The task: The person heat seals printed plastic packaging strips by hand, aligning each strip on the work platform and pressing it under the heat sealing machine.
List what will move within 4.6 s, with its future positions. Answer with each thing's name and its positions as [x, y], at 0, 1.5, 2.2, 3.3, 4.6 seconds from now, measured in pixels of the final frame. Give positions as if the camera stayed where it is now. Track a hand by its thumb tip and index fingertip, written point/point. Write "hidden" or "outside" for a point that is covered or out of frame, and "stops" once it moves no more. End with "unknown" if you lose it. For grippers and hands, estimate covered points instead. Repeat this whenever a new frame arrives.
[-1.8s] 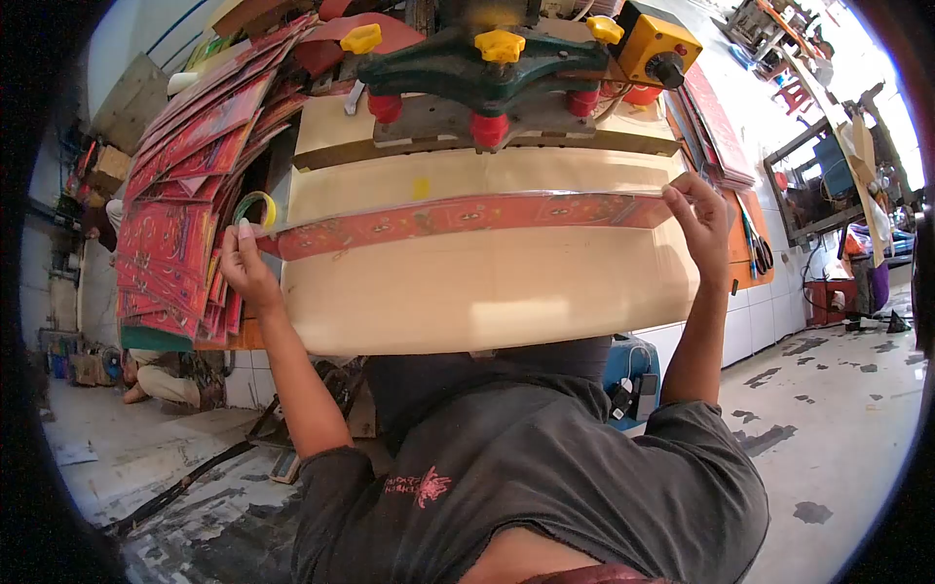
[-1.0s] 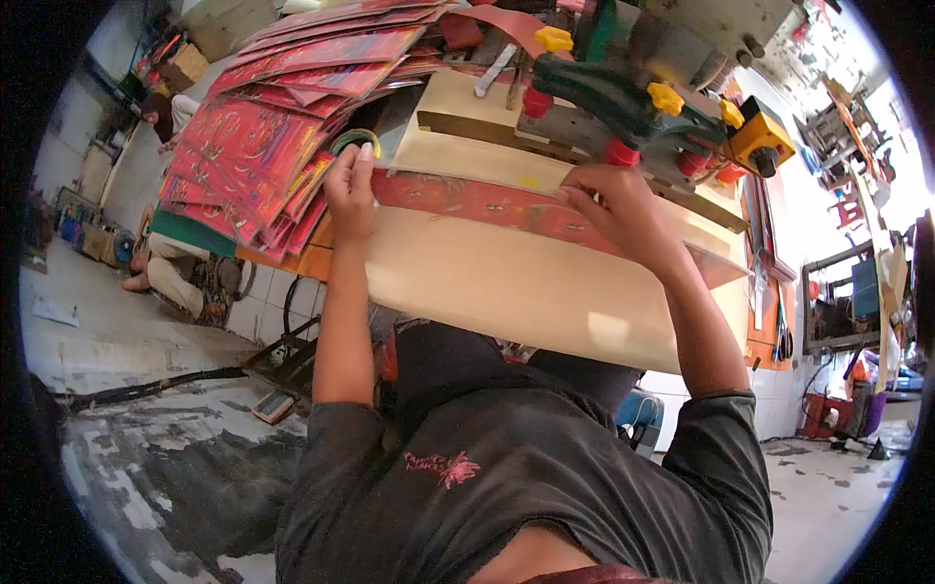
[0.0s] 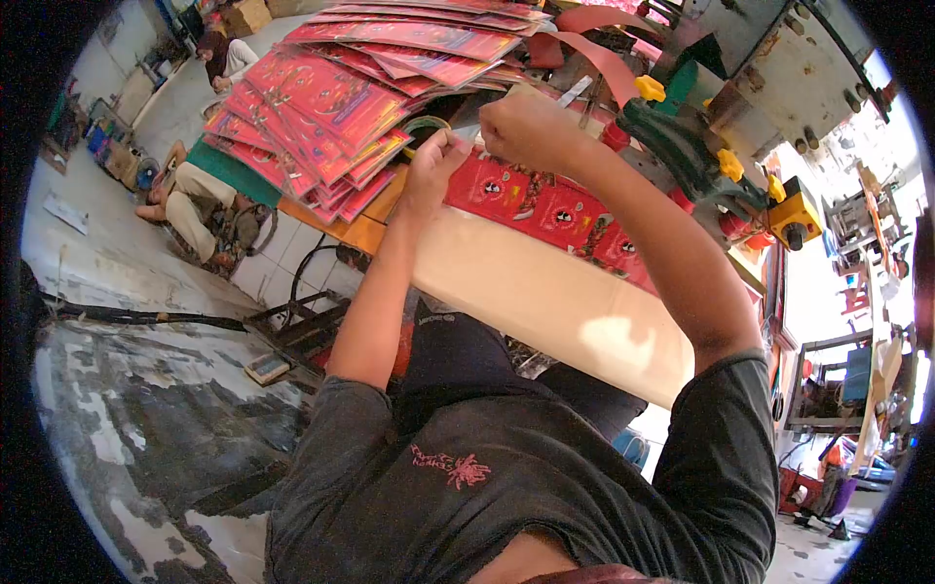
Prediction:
red printed packaging strip: [567, 218] [624, 226] [591, 231] [613, 251] [591, 236]
left hand: [466, 142]/[470, 149] [471, 141]/[469, 143] [448, 137]/[455, 138] [445, 137]/[449, 141] [437, 138]/[446, 136]
right hand: [491, 133]/[502, 131] [484, 118]/[498, 119] [659, 250]/[663, 240] [737, 302]/[741, 281] [766, 400]/[756, 381]

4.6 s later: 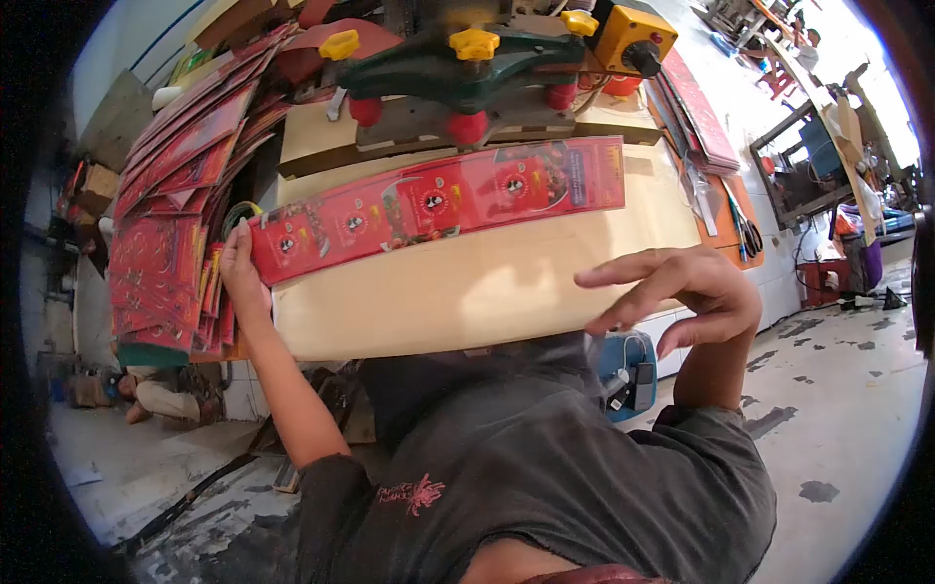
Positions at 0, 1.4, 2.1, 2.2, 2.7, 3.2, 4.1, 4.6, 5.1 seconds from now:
red printed packaging strip: [435, 200] [334, 293] [166, 283] [157, 227] [188, 147] [216, 116] [195, 122] stops
red printed packaging strip: [698, 109] [698, 109] [698, 109] [698, 109] [698, 109] [698, 109] [698, 109] [709, 87] [718, 87]
left hand: [241, 228]/[250, 216] [202, 262]/[202, 244] [132, 284]/[130, 270] [106, 236]/[104, 227] [189, 131]/[180, 130] [201, 141]/[194, 138] [186, 255]/[176, 232] [206, 266]/[201, 242] [219, 260]/[221, 238]
right hand: [685, 318]/[657, 297] [633, 342]/[606, 335] [498, 322]/[482, 321] [495, 324]/[479, 322] [505, 322]/[489, 316] [719, 158]/[709, 147] [719, 143]/[743, 148] [743, 149]/[746, 158] [752, 149]/[748, 150]

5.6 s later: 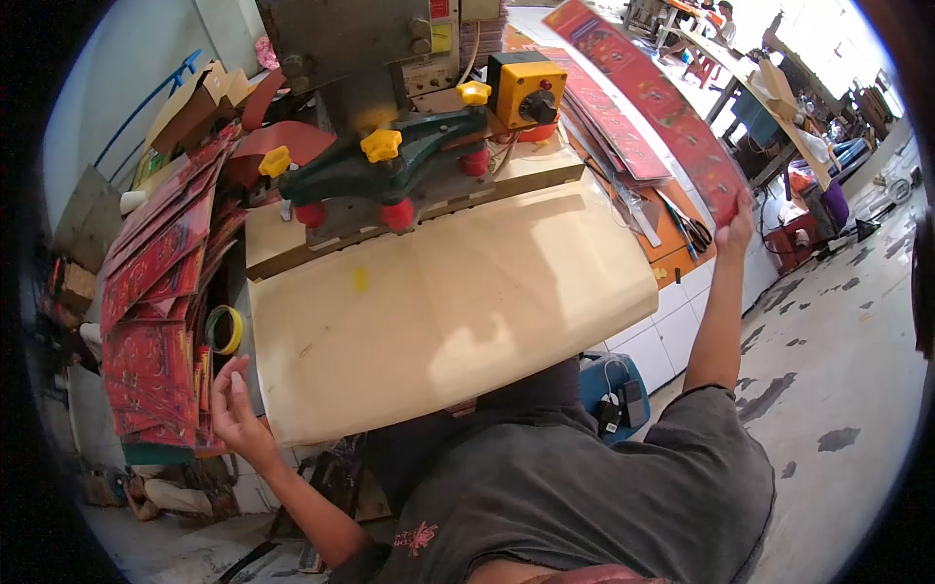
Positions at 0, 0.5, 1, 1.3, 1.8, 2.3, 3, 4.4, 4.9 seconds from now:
red printed packaging strip: [657, 99] [628, 170] [451, 298] [414, 305] [419, 297] [418, 290] [410, 302] [419, 303] [420, 303]
left hand: [231, 379]/[231, 362] [325, 392]/[337, 340] [271, 361]/[268, 356] [241, 387]/[255, 390] [232, 394]/[241, 391] [230, 399]/[237, 393] [233, 397]/[242, 398] stops
right hand: [744, 191]/[738, 181] [757, 245]/[747, 238] [674, 204]/[653, 195] [615, 195]/[594, 196] [588, 206]/[574, 210] [592, 199]/[575, 205] [592, 205]/[574, 207] [599, 240]/[592, 255] [599, 239]/[593, 256]

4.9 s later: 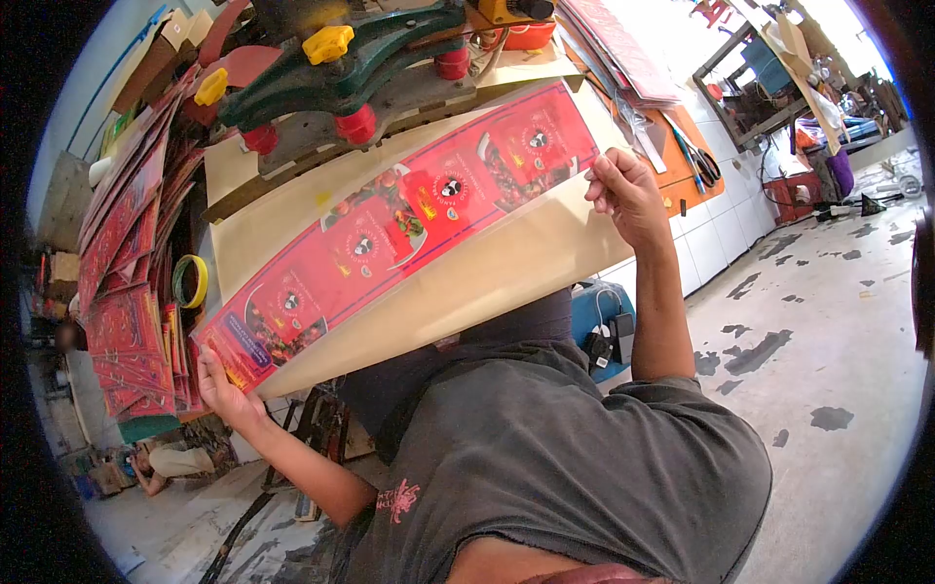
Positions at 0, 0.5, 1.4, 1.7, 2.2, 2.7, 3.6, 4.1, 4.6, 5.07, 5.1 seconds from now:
red printed packaging strip: [392, 228] [397, 241] [393, 276] [388, 274] [380, 264] [389, 241] [406, 229] [407, 227] [404, 228] stops
left hand: [203, 355]/[215, 355] [202, 357]/[212, 348] [210, 351]/[217, 356] [211, 351]/[218, 351] [213, 334]/[225, 340] [222, 345]/[223, 317] [219, 345]/[219, 333] [232, 344]/[224, 322] stops
right hand: [601, 156]/[593, 175] [606, 152]/[591, 168] [600, 155]/[590, 143] [601, 151]/[588, 139] [608, 148]/[601, 164] [619, 143]/[602, 147] [600, 166]/[593, 165] [601, 161]/[591, 159] stops

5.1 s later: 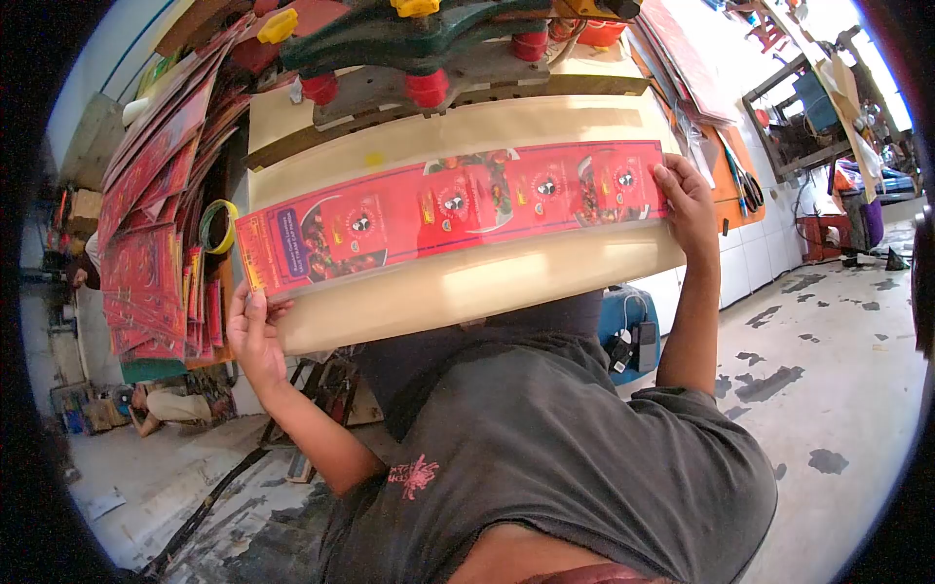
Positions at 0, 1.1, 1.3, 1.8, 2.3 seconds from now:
red printed packaging strip: [453, 201] [452, 148] [451, 147] [448, 150] [433, 154]
left hand: [253, 295]/[254, 277] [270, 206]/[267, 199] stops
right hand: [660, 167]/[648, 160] [622, 116]/[627, 117] stops

